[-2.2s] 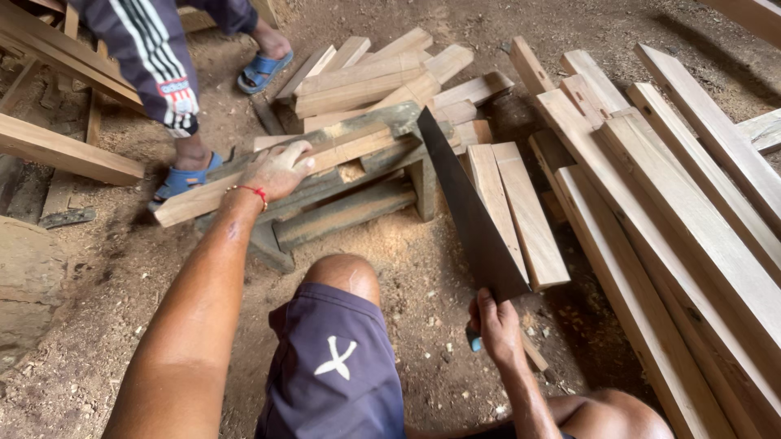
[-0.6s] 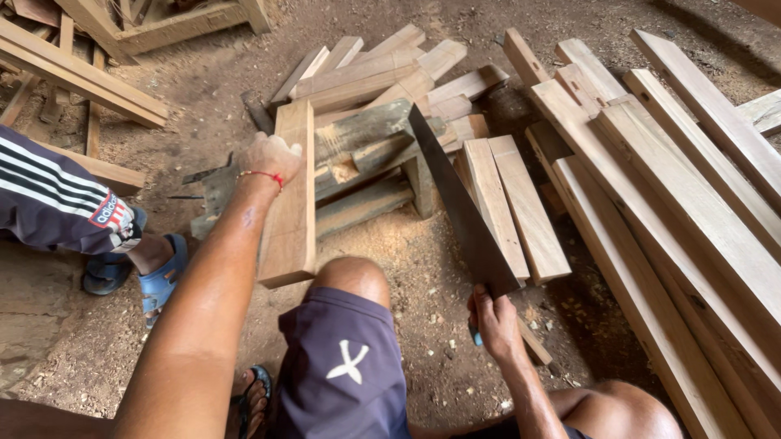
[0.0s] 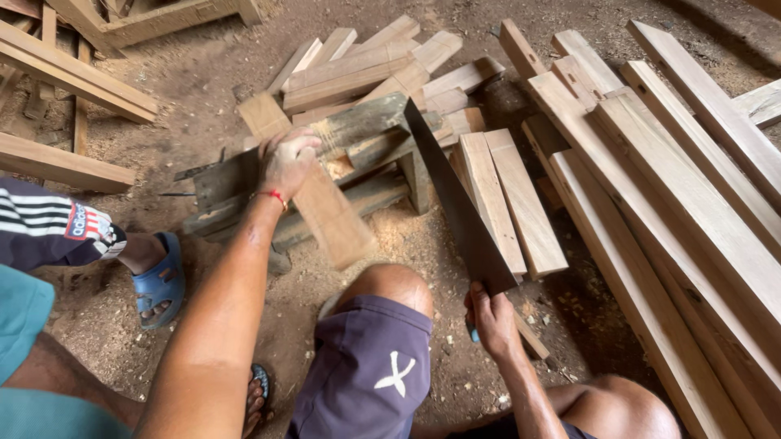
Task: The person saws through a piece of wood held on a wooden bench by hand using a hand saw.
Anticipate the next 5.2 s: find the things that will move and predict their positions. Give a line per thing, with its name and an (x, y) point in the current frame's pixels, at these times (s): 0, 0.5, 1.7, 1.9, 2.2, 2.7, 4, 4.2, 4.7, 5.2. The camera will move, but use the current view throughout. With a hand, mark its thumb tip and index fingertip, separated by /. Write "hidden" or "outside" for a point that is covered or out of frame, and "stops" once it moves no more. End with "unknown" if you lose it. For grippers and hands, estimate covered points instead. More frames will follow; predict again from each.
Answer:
hand saw: (466, 219) (457, 222) (463, 228) (461, 228) (454, 205) (385, 192) (369, 186) (341, 147) (371, 192) (380, 203)
light wooden plank with pencil marks: (306, 180) (288, 161) (260, 172) (257, 172) (256, 171) (242, 179) stops
left hand: (309, 147)/(319, 146) (308, 175)/(290, 139) (339, 168)/(319, 120) (335, 177)/(320, 120) (334, 191)/(318, 121) (333, 192)/(314, 127) stops
right hand: (479, 286)/(469, 305) (472, 286)/(465, 305) (476, 294)/(468, 307) (479, 297)/(470, 310) (464, 297)/(467, 292) (409, 267)/(407, 266) (395, 259)/(401, 272) (368, 217)/(374, 213) (395, 267)/(397, 273) (405, 278)/(410, 269)

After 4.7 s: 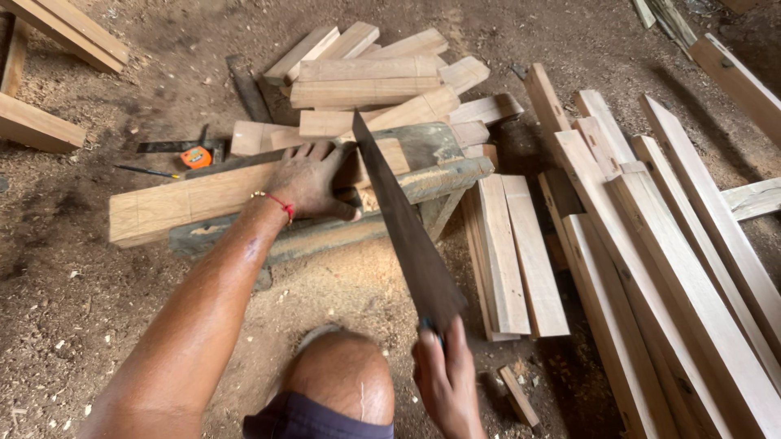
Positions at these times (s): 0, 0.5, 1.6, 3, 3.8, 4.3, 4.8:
hand saw: (410, 238) (418, 252) (385, 177) (378, 158) (404, 223) (410, 233) (433, 296)
right hand: (429, 330)/(424, 332) (440, 346)/(439, 330) (400, 258)/(405, 248) (394, 242)/(396, 237) (419, 318)/(417, 309) (422, 324)/(419, 322) (450, 401)/(450, 382)

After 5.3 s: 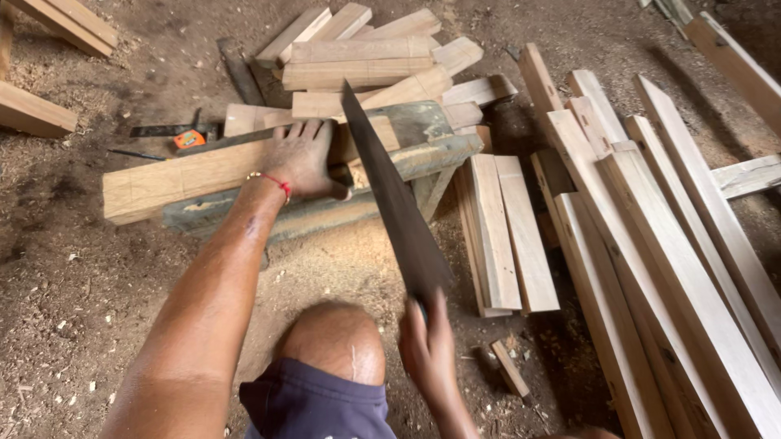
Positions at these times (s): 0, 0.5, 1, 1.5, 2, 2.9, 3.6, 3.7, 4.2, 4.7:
hand saw: (398, 207) (370, 140) (396, 206) (427, 279) (401, 226) (411, 246) (399, 197) (376, 159) (411, 257) (417, 278)
light wooden plank with pencil marks: (250, 167) (254, 170) (252, 173) (250, 173) (245, 162) (252, 169) (251, 141) (262, 166) (268, 182) (258, 170)
left hand: (348, 203)/(324, 124) (348, 202)/(326, 123) (350, 207)/(323, 126) (352, 209)/(327, 126) (347, 199)/(321, 117) (350, 205)/(325, 128) (347, 179)/(324, 94) (350, 195)/(324, 119) (353, 213)/(335, 137) (348, 204)/(330, 125)
right hand: (412, 305)/(408, 298) (384, 224)/(392, 213) (409, 295)/(403, 300) (437, 378)/(428, 377) (416, 319)/(411, 326) (424, 336)/(421, 333) (405, 284)/(403, 283) (387, 227)/(391, 218) (429, 349)/(427, 341) (431, 378)/(436, 360)

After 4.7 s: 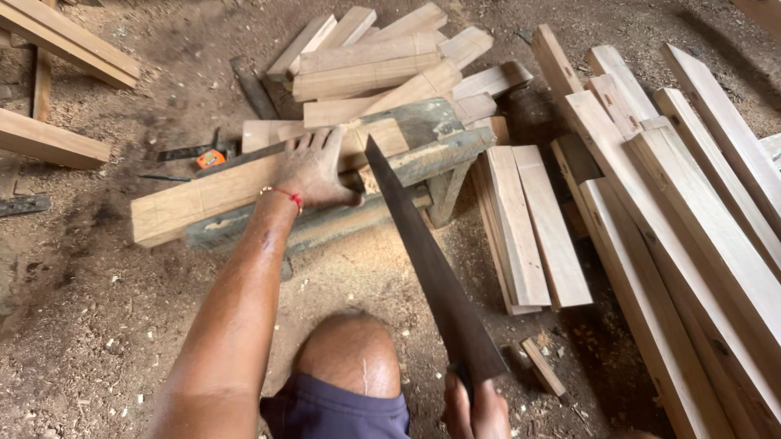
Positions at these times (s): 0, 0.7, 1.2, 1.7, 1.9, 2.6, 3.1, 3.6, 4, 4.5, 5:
hand saw: (433, 274) (440, 272) (416, 231) (426, 244) (386, 156) (383, 164) (423, 224) (392, 174) (425, 238) (441, 269) (401, 196)
right hand: (452, 375)/(458, 356) (453, 373)/(455, 369) (433, 317)/(430, 318) (450, 338)/(445, 339) (407, 231)/(418, 219) (403, 243)/(405, 238) (447, 314)/(440, 325) (416, 255)/(418, 244) (445, 326)/(440, 331) (458, 369)/(453, 365) (423, 282)/(418, 280)

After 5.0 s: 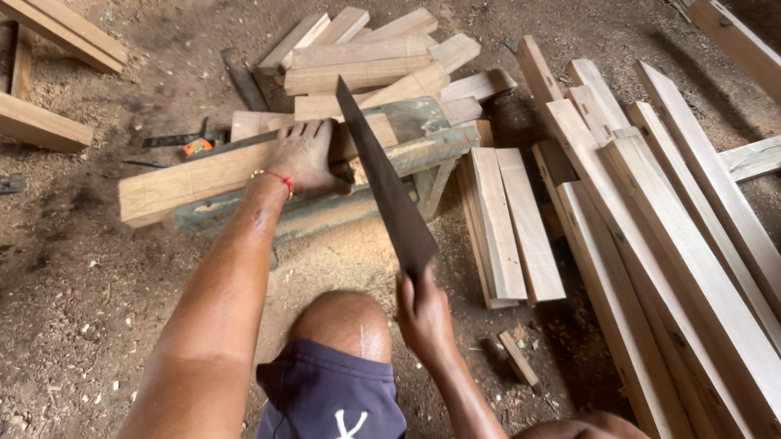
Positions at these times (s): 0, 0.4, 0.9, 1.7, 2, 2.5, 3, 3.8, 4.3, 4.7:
hand saw: (390, 189) (439, 277) (473, 259) (474, 254) (472, 255) (421, 247) (424, 251) (410, 228) (425, 270) (380, 162)
left hand: (348, 194)/(327, 120) (351, 194)/(328, 114) (357, 143)/(334, 105) (354, 156)/(344, 132) (347, 128)/(338, 120) (355, 140)/(332, 122) (358, 197)/(331, 115) (351, 191)/(326, 113) (353, 201)/(328, 124) (347, 196)/(324, 120)
right hand: (409, 275)/(403, 273) (455, 375)/(444, 368) (468, 344)/(454, 354) (470, 335)/(455, 330) (470, 340)/(454, 346) (445, 341)/(432, 350) (441, 345)/(435, 343) (430, 312)/(422, 327) (442, 363)/(431, 375) (398, 243)/(399, 239)

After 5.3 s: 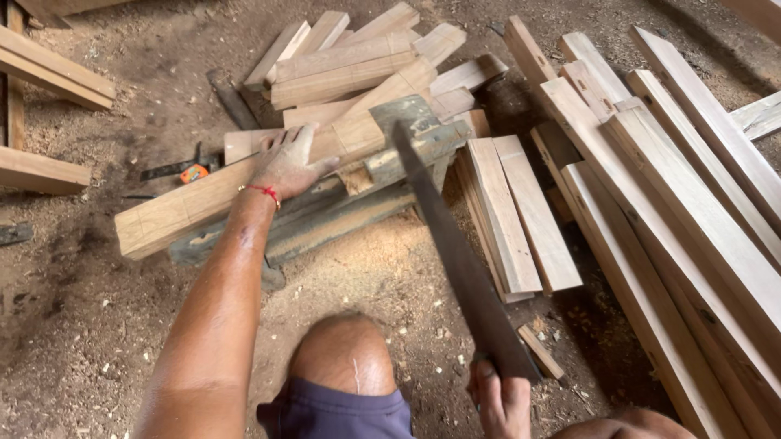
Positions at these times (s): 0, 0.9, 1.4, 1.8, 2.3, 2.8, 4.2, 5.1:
hand saw: (461, 262) (468, 252) (466, 248) (462, 259) (418, 261) (367, 174) (368, 179) (394, 222)
light wooden plank with pencil marks: (251, 184) (252, 194) (247, 200) (245, 184) (248, 190) (252, 193) (256, 190) (257, 187)
left hand: (338, 165)/(313, 124) (351, 177)/(326, 155) (349, 179)/(326, 151) (323, 138)/(312, 143) (339, 206)/(311, 132) (348, 206)/(308, 135) (340, 203)/(309, 132) (341, 203)/(314, 133)
right hand: (489, 363)/(474, 372) (481, 336)/(465, 331) (479, 331)/(461, 330) (480, 353)/(467, 369) (446, 354)/(437, 359) (393, 249)/(397, 241) (396, 252)/(396, 244) (421, 308)/(414, 307)

